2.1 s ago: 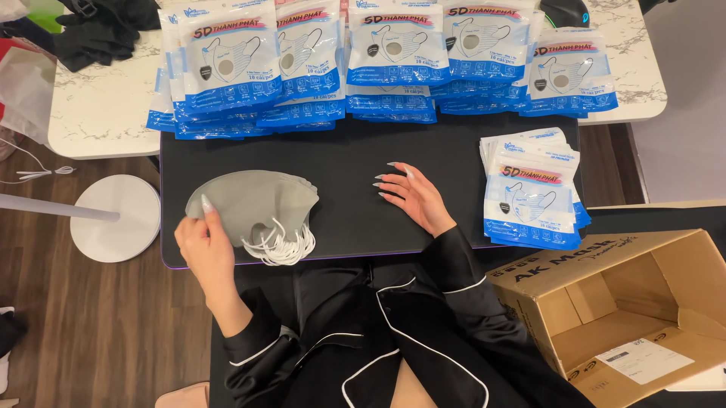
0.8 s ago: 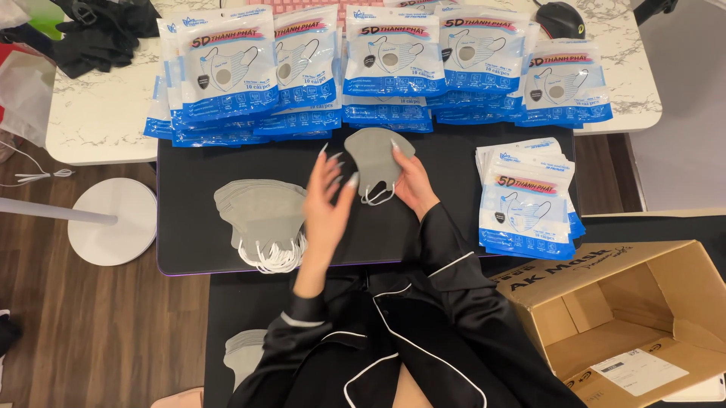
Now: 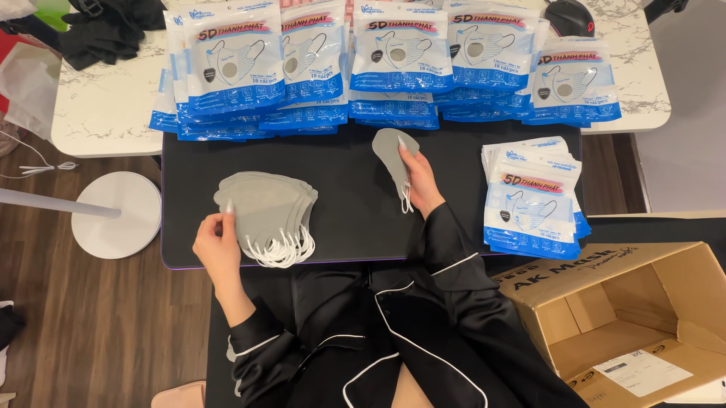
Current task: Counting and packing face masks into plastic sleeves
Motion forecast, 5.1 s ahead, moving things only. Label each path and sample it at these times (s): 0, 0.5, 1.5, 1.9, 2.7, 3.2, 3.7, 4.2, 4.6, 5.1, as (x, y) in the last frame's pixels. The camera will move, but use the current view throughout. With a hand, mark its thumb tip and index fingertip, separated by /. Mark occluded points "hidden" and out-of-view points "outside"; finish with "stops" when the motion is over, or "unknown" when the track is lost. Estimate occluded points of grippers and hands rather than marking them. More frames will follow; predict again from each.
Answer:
grey face mask: (261, 207) (243, 208) (373, 155) (374, 160) (371, 163) (368, 163) (369, 163) (370, 162) (380, 162) hidden
grey face mask: hidden hidden (267, 208) (267, 208) (265, 211) (247, 212) (240, 188) (229, 183) (326, 164) (375, 156)
left hand: (231, 213)/(231, 223) (232, 213)/(225, 228) (361, 155)/(340, 136) (366, 161)/(346, 137) (258, 212)/(233, 225) (214, 206)/(209, 217) (190, 188)/(207, 192) (227, 190)/(203, 180) (317, 181)/(304, 171) (367, 164)/(349, 154)
right hand: (398, 142)/(396, 148) (396, 144)/(391, 145) (401, 151)/(392, 148) (391, 153)/(384, 150) stops

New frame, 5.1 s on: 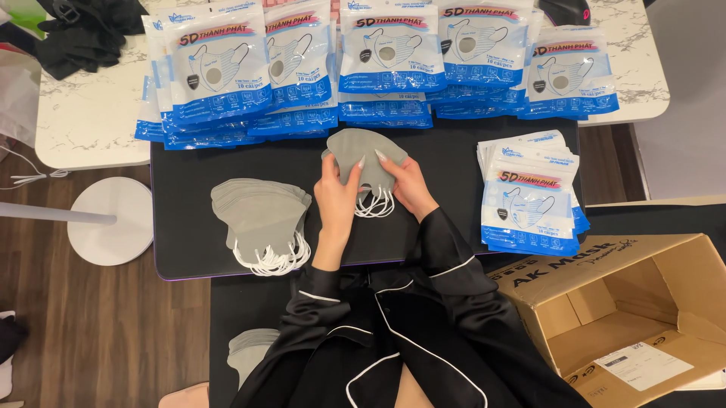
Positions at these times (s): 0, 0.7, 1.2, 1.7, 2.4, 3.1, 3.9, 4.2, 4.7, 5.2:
grey face mask: (261, 212) (261, 212) (253, 213) (233, 218) (209, 199) (351, 154) (379, 147) (373, 148) (370, 151) (368, 151)
left hand: (357, 166)/(338, 156) (247, 211)/(221, 227) (214, 216)/(216, 229) (193, 215)/(191, 211) (181, 213)/(179, 206) (355, 172)/(318, 147) (315, 195)/(294, 181) (241, 208)/(201, 223) (226, 211)/(219, 232) (217, 210)/(208, 218)
right hand: (379, 156)/(375, 147) (385, 149)/(380, 143) (384, 149)/(379, 143) (382, 150)/(377, 144) (383, 153)/(378, 145) (383, 154)/(378, 148) (394, 145)/(389, 140) (389, 145)/(384, 140) (380, 151)/(381, 142) (379, 152)/(379, 142)

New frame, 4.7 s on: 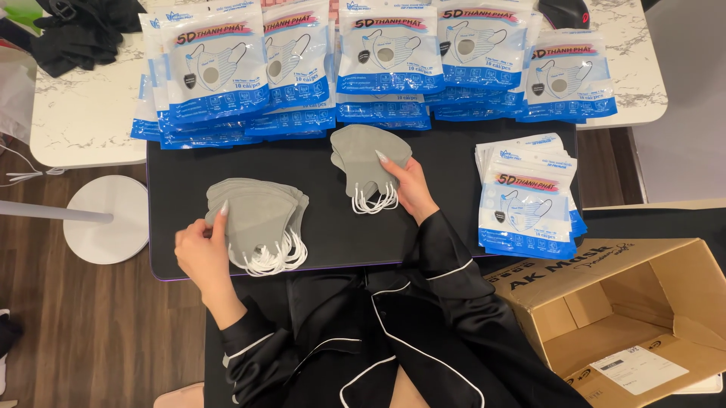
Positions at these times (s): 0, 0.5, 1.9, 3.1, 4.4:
grey face mask: (253, 214) (245, 217) (356, 156) (366, 159) (365, 157)
grey face mask: hidden hidden (257, 214) (257, 214) (231, 216)
left hand: (225, 212)/(217, 233) (215, 210)/(207, 219) (355, 167)/(302, 137) (240, 214)/(212, 227) (186, 207)/(184, 196)

